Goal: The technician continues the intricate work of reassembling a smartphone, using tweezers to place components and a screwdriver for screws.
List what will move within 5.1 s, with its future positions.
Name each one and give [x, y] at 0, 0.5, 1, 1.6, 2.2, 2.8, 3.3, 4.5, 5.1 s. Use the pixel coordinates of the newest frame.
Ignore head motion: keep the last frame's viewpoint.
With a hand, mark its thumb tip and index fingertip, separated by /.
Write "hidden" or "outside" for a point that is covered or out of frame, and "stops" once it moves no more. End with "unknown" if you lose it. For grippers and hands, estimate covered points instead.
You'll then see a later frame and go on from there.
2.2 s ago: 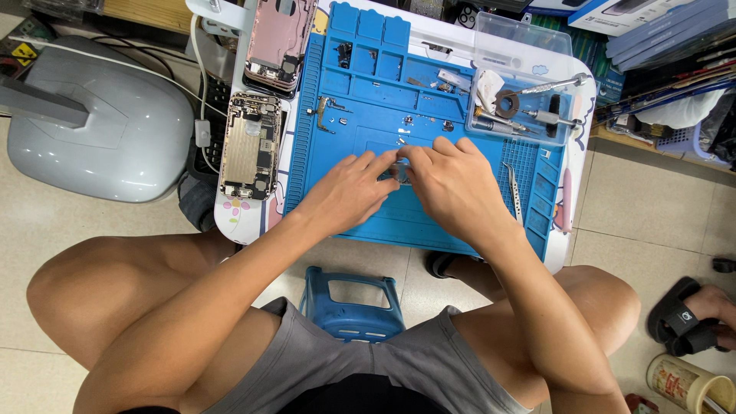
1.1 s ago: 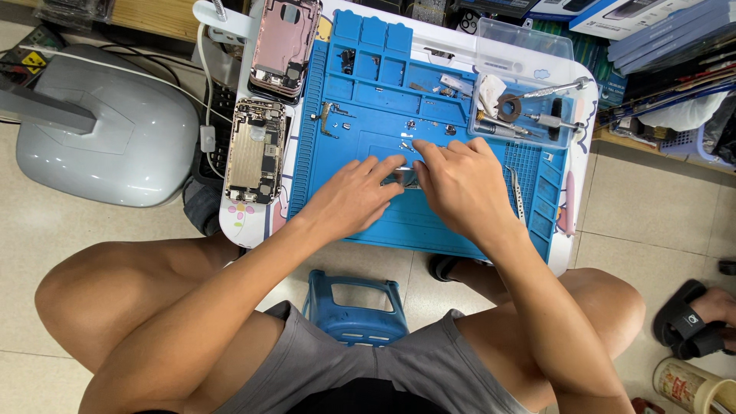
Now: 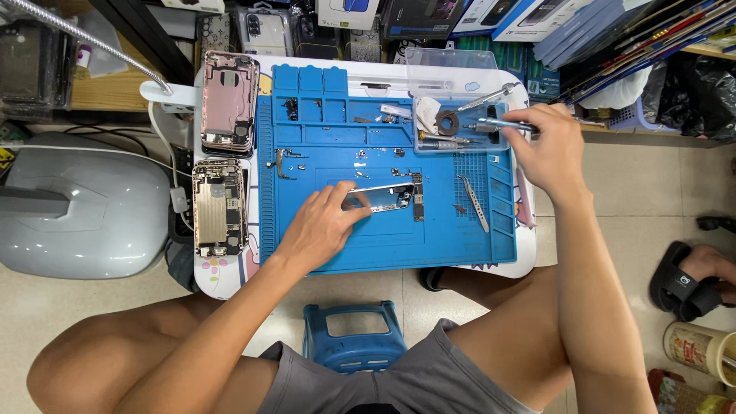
silver phone back housing: [375, 199] [375, 198] [374, 197] [373, 195] [384, 200] [419, 217] [412, 214] [420, 216] [415, 225]
teal precision screwdriver: [504, 124] [488, 119] [482, 117] [490, 118] stops
left hand: [350, 216]/[364, 214] [350, 216]/[362, 215] [349, 212]/[361, 215] [349, 211]/[361, 218] [366, 225]/[378, 203] [386, 234]/[404, 218] [384, 238]/[397, 208] [403, 206]/[420, 190] [408, 211]/[416, 197]
right hand: [506, 130]/[503, 119] [497, 120]/[489, 114] [495, 118]/[485, 113] [538, 120]/[514, 116] [427, 210]/[432, 184] [415, 235]/[412, 246] [413, 235]/[408, 253] [453, 193]/[446, 192] [443, 203]/[436, 204]

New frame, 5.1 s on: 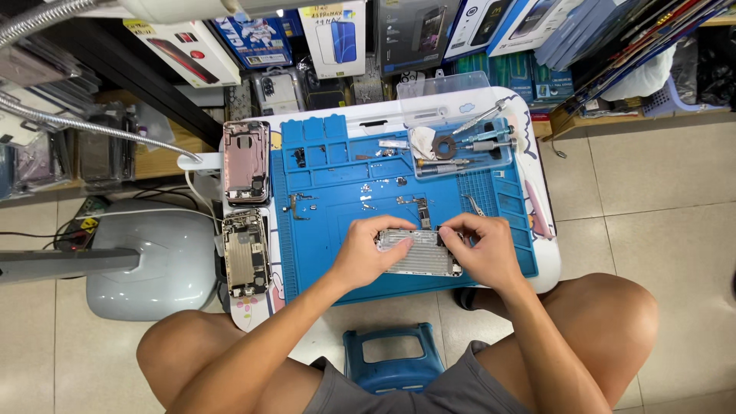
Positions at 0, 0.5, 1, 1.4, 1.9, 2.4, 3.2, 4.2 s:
silver phone back housing: [419, 252] [414, 259] [395, 242] [373, 251] [368, 267] [357, 248] [374, 245] [375, 242]
curved metal tweezers: [476, 208] [476, 208] [476, 208] [476, 208] [476, 208] [476, 211] [484, 206] [402, 161]
left hand: [409, 239]/[416, 226] [407, 245]/[402, 229] [415, 272]/[410, 256] [397, 276]/[386, 271] [390, 290]/[381, 287] [356, 276]/[354, 252] [358, 265]/[365, 231] [361, 260]/[357, 257]
right hand: [444, 228]/[437, 230] [442, 241]/[439, 244] [428, 260]/[425, 264] [399, 269]/[396, 279] [390, 292]/[391, 298] [473, 226]/[478, 226] [483, 219]/[492, 217] [403, 162]/[396, 158]

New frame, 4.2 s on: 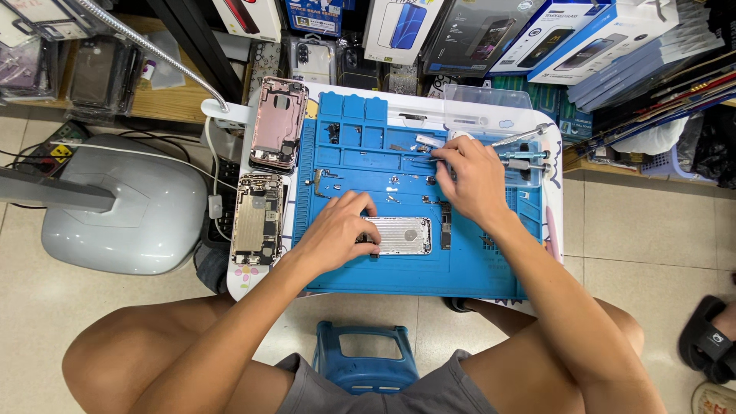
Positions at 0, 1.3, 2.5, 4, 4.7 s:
left hand: [376, 251]/[373, 247] [378, 228]/[376, 230] [370, 255]/[369, 235] [367, 248]/[381, 226] [371, 250]/[386, 226]
right hand: [442, 161]/[435, 156] [445, 167]/[442, 162] [441, 164]/[437, 162] [411, 257]/[407, 254] [411, 261]/[406, 256]

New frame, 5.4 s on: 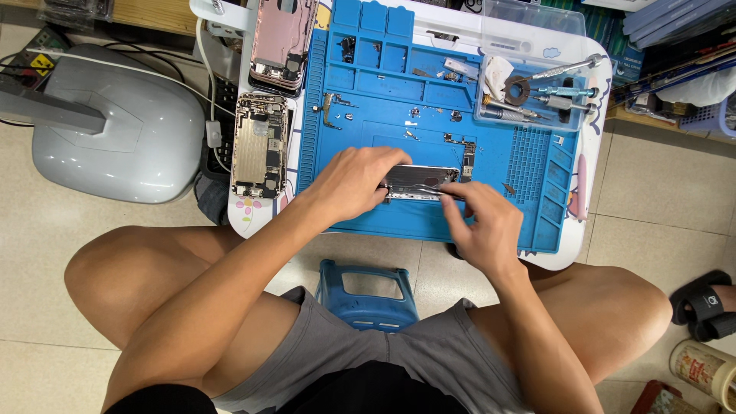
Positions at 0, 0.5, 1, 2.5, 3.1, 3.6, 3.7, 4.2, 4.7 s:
curved metal tweezers: [437, 191] [502, 165] [462, 207] [431, 211] [425, 212] stops
left hand: [381, 190]/[404, 163] [383, 178]/[408, 162] [387, 180]/[409, 165] [391, 176]/[397, 174] stops
right hand: [446, 193]/[440, 189] [502, 171]/[503, 157] [462, 209]/[456, 193] [415, 196]/[409, 189] stops

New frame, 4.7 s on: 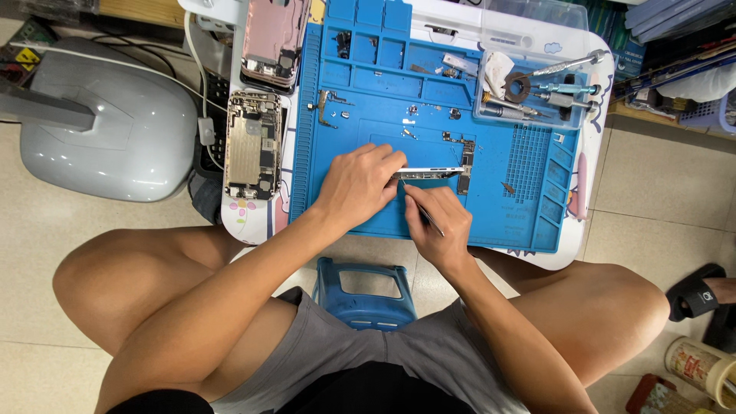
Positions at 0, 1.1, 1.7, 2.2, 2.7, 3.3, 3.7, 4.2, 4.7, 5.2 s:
curved metal tweezers: [423, 212] [494, 95] [488, 96] [490, 99] [492, 106] [473, 164] [471, 165] [471, 167] [479, 167] [478, 201]
left hand: [389, 174]/[394, 174] [389, 177]/[392, 175] [388, 175]/[393, 174] [390, 176]/[398, 174] [392, 178]/[400, 171] [420, 172]/[424, 162] [416, 165]/[422, 159] [413, 164]/[422, 164] stops
right hand: [410, 195]/[404, 189] [482, 87]/[482, 90] [477, 88]/[477, 90] [476, 88]/[477, 92] [481, 93]/[476, 97] [456, 160]/[453, 160] [452, 161]/[448, 163] [452, 163]/[447, 166] [460, 164]/[455, 166] [452, 183]/[446, 189]

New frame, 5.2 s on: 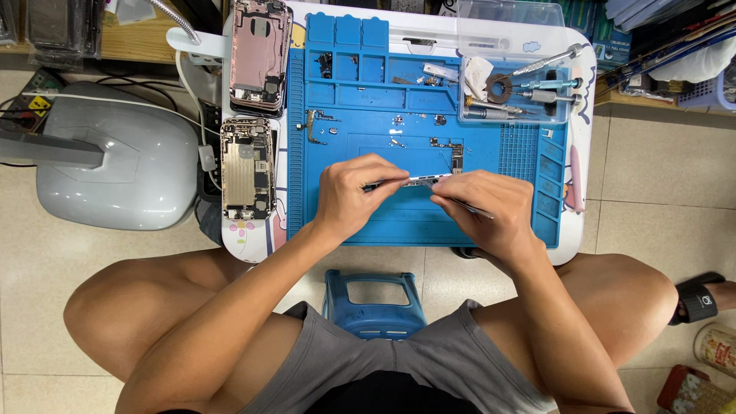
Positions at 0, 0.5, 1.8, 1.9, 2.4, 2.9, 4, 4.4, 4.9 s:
curved metal tweezers: [463, 204] [459, 205] [458, 189] [458, 189] [458, 188] [463, 186] [451, 212] [434, 204] [431, 203]
left hand: [402, 174]/[410, 176] [403, 174]/[410, 177] [401, 174]/[410, 170] [401, 174]/[409, 169] [403, 170]/[412, 168] [405, 171]/[409, 164] [387, 186]/[394, 176] stops
right hand: [437, 188]/[431, 194] [431, 191]/[427, 195] [431, 179]/[427, 181] [433, 178]/[427, 181] [437, 176]/[430, 181] [441, 175]/[432, 181] [437, 201]/[433, 199] [421, 195]/[419, 191] [416, 194]/[414, 190]

